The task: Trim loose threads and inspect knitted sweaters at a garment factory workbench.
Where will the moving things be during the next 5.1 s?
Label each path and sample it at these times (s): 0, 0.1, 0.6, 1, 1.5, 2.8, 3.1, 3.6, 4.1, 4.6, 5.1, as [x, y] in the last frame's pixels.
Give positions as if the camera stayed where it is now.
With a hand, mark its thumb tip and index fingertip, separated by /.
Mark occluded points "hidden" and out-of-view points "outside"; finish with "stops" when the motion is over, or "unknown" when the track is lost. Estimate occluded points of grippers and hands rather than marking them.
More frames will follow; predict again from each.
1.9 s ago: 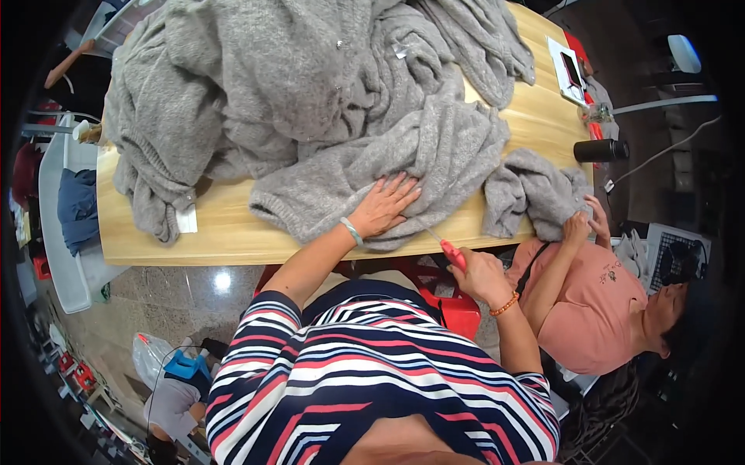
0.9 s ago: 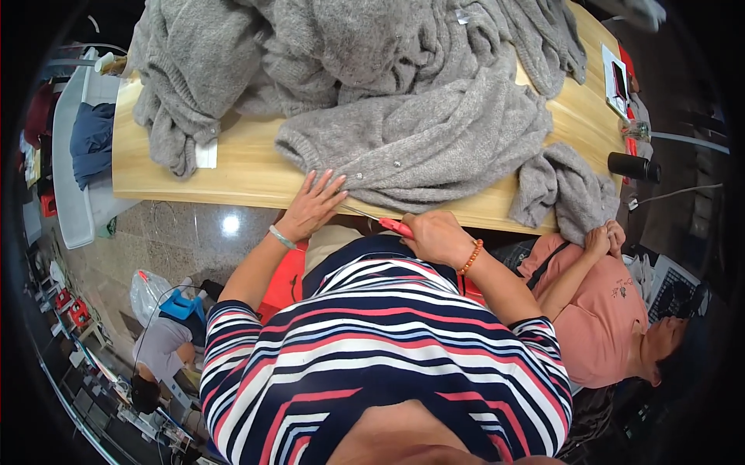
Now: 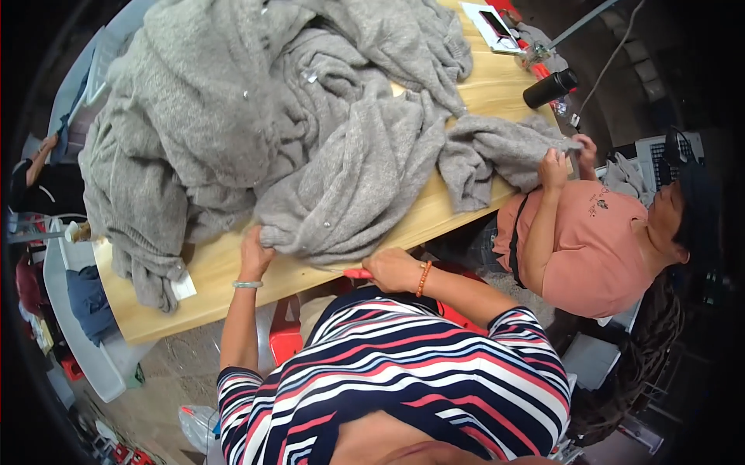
red air blow gun: [356, 273] [357, 272] [394, 214] [427, 162] [352, 148] [275, 224] [208, 269] [193, 272] [205, 252] [214, 242] [214, 242]
grey knitted sweater: [355, 180] [373, 169] [515, 134] [438, 114] [438, 114] [438, 114] [438, 114] hidden hidden hidden hidden
left hand: [268, 248]/[255, 219] [310, 247]/[306, 223] [467, 224]/[488, 190] [256, 119]/[247, 90] [276, 141]/[273, 123] [283, 302]/[292, 305] [256, 323]/[259, 325] [220, 293]/[225, 293] [221, 288]/[223, 288] [206, 275]/[206, 276] [205, 287]/[197, 286]
right hand: [371, 276]/[375, 269] [372, 276]/[375, 269] [544, 128]/[536, 119] [421, 175]/[419, 159] [357, 166]/[341, 149] [282, 235]/[267, 225] [214, 273]/[203, 267] [201, 275]/[185, 266] [213, 260]/[197, 233] [224, 249]/[200, 221] [223, 248]/[214, 219]

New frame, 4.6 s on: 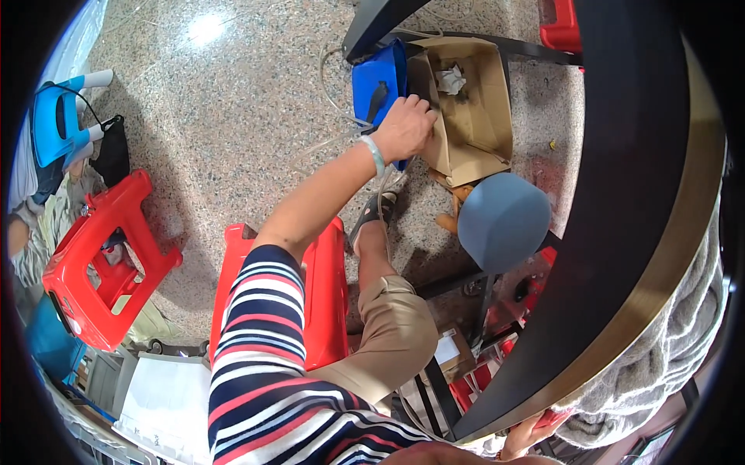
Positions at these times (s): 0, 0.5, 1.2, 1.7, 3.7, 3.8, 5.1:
red air blow gun: [551, 418] [551, 425] [548, 422] hidden [556, 401] [556, 400] [531, 372]
blue tote bag: [380, 93] [381, 99] [379, 106] [389, 107] [384, 102] [383, 101] hidden
left hand: [425, 127]/[420, 123] [397, 110]/[406, 90] [372, 104]/[373, 89] [374, 113]/[375, 110] [427, 141]/[417, 113] [424, 141]/[414, 113] [384, 196]/[385, 187]
right hand: [536, 406]/[573, 409] [538, 408]/[562, 408] [529, 419]/[546, 417] unknown

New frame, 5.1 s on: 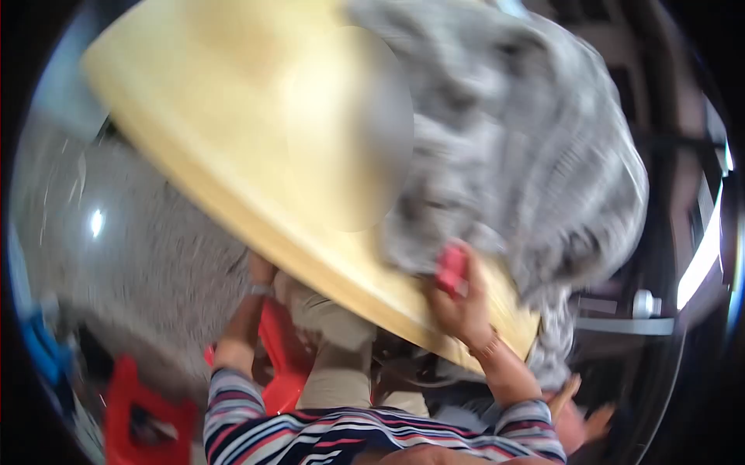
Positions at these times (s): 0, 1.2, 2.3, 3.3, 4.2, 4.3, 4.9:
red air blow gun: [452, 270] [533, 351] [563, 297] [542, 345] [522, 374] [546, 361] [603, 350]
grey knitted cardigan: hidden [596, 304] [585, 276] [591, 307] [554, 327] [556, 326] [619, 339]
left hand: [275, 248]/[273, 242] [545, 326]/[555, 328] [563, 278]/[547, 260] [563, 314]/[550, 296] [473, 341]/[490, 316] [480, 322]/[487, 302] [554, 330]/[563, 313]
right hand: [439, 282]/[452, 248] [537, 349]/[532, 337] [566, 292]/[562, 292] [541, 343]/[541, 341] [524, 370]/[517, 375] [551, 359]/[544, 360] [604, 348]/[601, 348]

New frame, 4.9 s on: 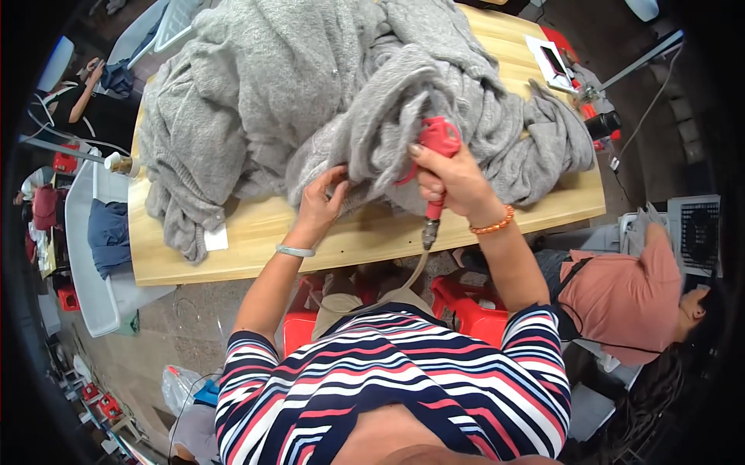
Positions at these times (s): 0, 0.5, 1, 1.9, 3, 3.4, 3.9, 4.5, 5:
red air blow gun: [438, 145] [487, 23] [461, 188] [436, 199] [443, 208] [419, 282] [460, 258] [466, 246] [464, 261]
grey knitted cardigan: [378, 128] [403, 97] [400, 121] [405, 122] [398, 126] [384, 137] [392, 129] [393, 133] [390, 136]
left hand: [347, 188]/[340, 164] [379, 41]/[385, 37] [361, 128]/[366, 121] [392, 101]/[383, 90] [364, 164]/[356, 153] [372, 72]/[377, 68] [391, 239]/[402, 208] [359, 186]/[363, 183] [378, 219]/[386, 202]
right hand: [414, 150]/[424, 149] [467, 24]/[471, 32] [453, 193]/[461, 181] [422, 200]/[431, 194] [430, 203]/[416, 200] [405, 291]/[404, 286] [446, 257]/[446, 262] [453, 246]/[461, 254] [450, 262]/[457, 266]

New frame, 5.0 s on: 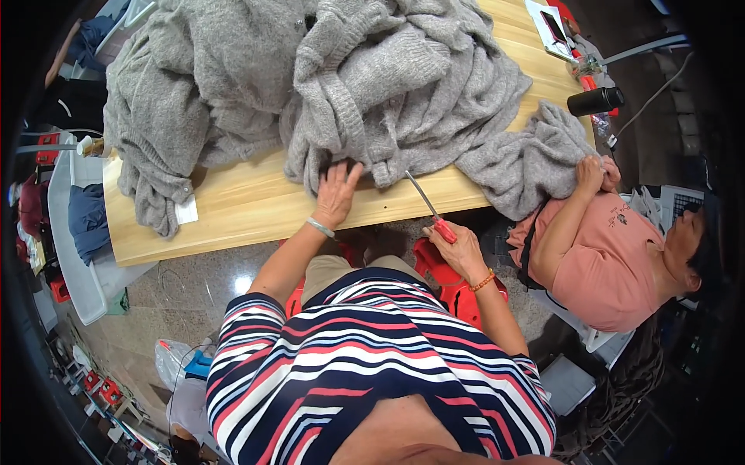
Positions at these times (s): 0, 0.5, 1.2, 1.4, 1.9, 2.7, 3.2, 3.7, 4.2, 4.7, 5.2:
red air blow gun: [443, 230] [439, 235] [445, 226] [441, 215] [435, 216] [423, 219] [427, 213] [411, 202] [403, 192] [473, 176] [526, 166]
grey knitted cardigan: [361, 93] [356, 90] [358, 97] [359, 90] [358, 91] [347, 95] [350, 87] [368, 54] [369, 52] [532, 58] [548, 90]
left hand: [352, 182]/[360, 164] [339, 179]/[335, 174] [340, 158]/[350, 144] [332, 146]/[344, 131] [337, 156]/[349, 148] [334, 139]/[346, 137] [350, 155]/[359, 149] [304, 74]/[307, 65] [317, 70]/[317, 63] [603, 139]/[634, 138] [403, 151]/[391, 110]
right hand: [428, 231]/[437, 235] [423, 235]/[433, 237] [429, 227]/[436, 228] [427, 220]/[437, 218] [427, 227]/[437, 222] [416, 231]/[427, 225] [418, 230]/[427, 225] [409, 206]/[416, 203] [402, 200]/[410, 195] [601, 126]/[590, 104] [519, 164]/[523, 172]

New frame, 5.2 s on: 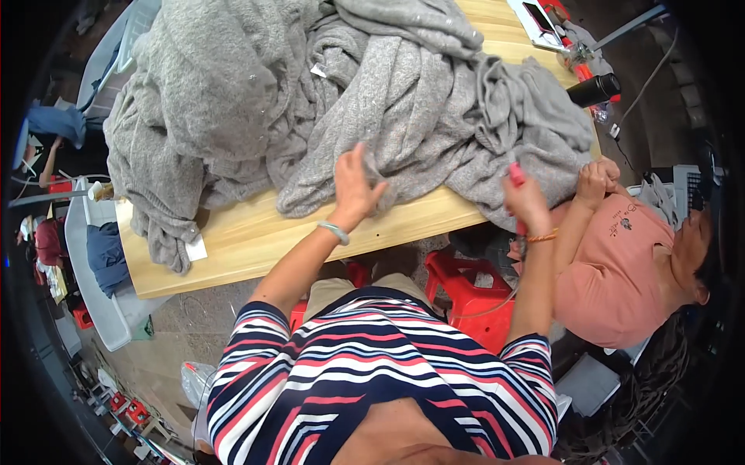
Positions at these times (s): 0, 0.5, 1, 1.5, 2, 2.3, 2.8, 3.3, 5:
red air blow gun: [516, 177] [420, 224] [416, 223] [416, 195] [421, 183] [420, 160] [411, 156] [405, 184] [460, 237]
grey knitted cardigan: [372, 122] [371, 127] [371, 131] [373, 125] [384, 120] [388, 119] [388, 117] [380, 120] [386, 123]
left hand: [386, 179]/[368, 142] [366, 149]/[365, 148] [358, 151]/[359, 148] [369, 132]/[367, 132] [373, 111]/[368, 108] [373, 102]/[372, 101] [363, 109]/[365, 103] [359, 119]/[361, 114] [383, 165]/[392, 158]
right hand: [508, 177]/[514, 184] [419, 230]/[423, 219] [413, 229]/[418, 219] [408, 202]/[414, 190] [413, 189]/[419, 177] [416, 167]/[424, 165] [407, 164]/[417, 164] [406, 194]/[413, 193] [452, 239]/[457, 237]

